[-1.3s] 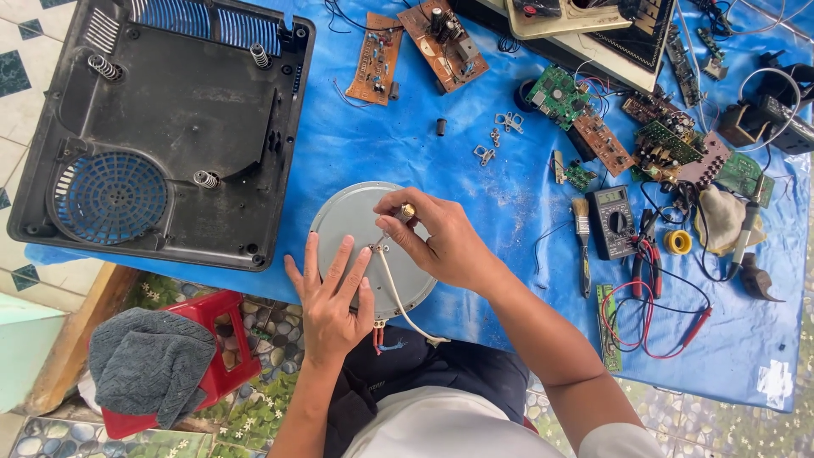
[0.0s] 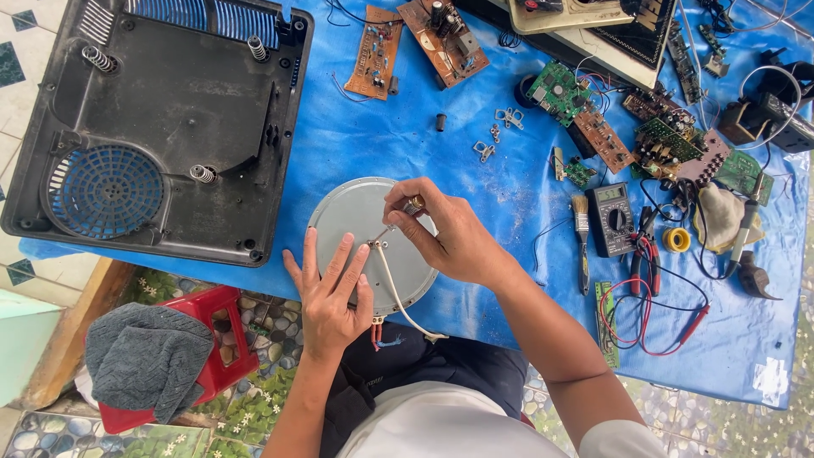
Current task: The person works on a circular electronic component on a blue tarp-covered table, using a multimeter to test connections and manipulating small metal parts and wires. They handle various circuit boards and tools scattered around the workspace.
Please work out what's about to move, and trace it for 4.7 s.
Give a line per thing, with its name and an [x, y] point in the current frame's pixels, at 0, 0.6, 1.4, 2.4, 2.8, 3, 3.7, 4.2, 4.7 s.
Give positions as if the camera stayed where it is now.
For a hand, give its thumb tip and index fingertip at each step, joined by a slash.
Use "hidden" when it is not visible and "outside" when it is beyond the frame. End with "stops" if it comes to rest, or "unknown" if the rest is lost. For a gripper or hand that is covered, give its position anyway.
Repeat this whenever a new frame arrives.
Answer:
small screwdriver: [406, 211] [393, 223] hidden hidden hidden hidden hidden hidden hidden
left hand: [357, 278]/[369, 248] [357, 278]/[369, 248] [350, 284]/[346, 243] stops
right hand: [391, 217]/[385, 201] [379, 236]/[372, 224] [356, 241]/[314, 215] [352, 243]/[327, 225] [355, 236]/[335, 219] [352, 245]/[336, 226] [360, 242]/[348, 224] [353, 244]/[338, 228] [347, 243]/[330, 231]

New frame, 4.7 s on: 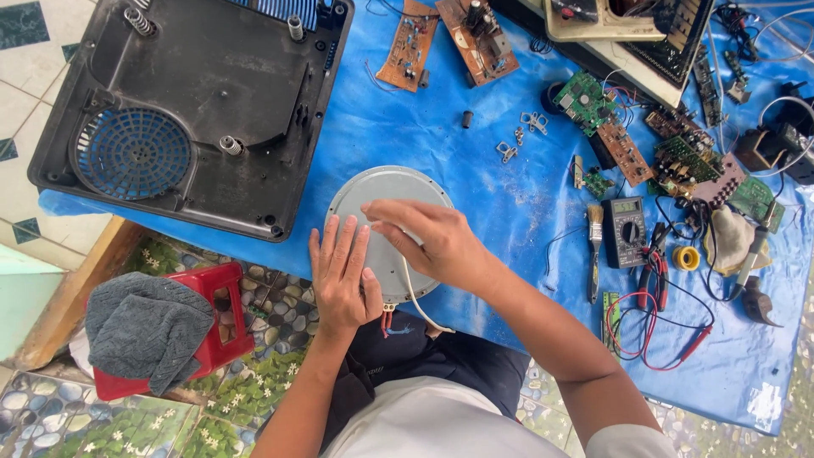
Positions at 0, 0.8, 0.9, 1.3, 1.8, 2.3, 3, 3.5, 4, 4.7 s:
small screwdriver: hidden [439, 203] [436, 206] [430, 216] [425, 224] [422, 223] hidden hidden hidden hidden
right hand: [375, 226]/[361, 211] [429, 204]/[434, 169] [426, 210]/[430, 177] [415, 224]/[415, 197] [408, 227]/[409, 206] [406, 225]/[402, 211] [412, 206]/[401, 237] [413, 194]/[391, 219] [416, 199]/[392, 226] [408, 226]/[410, 221]

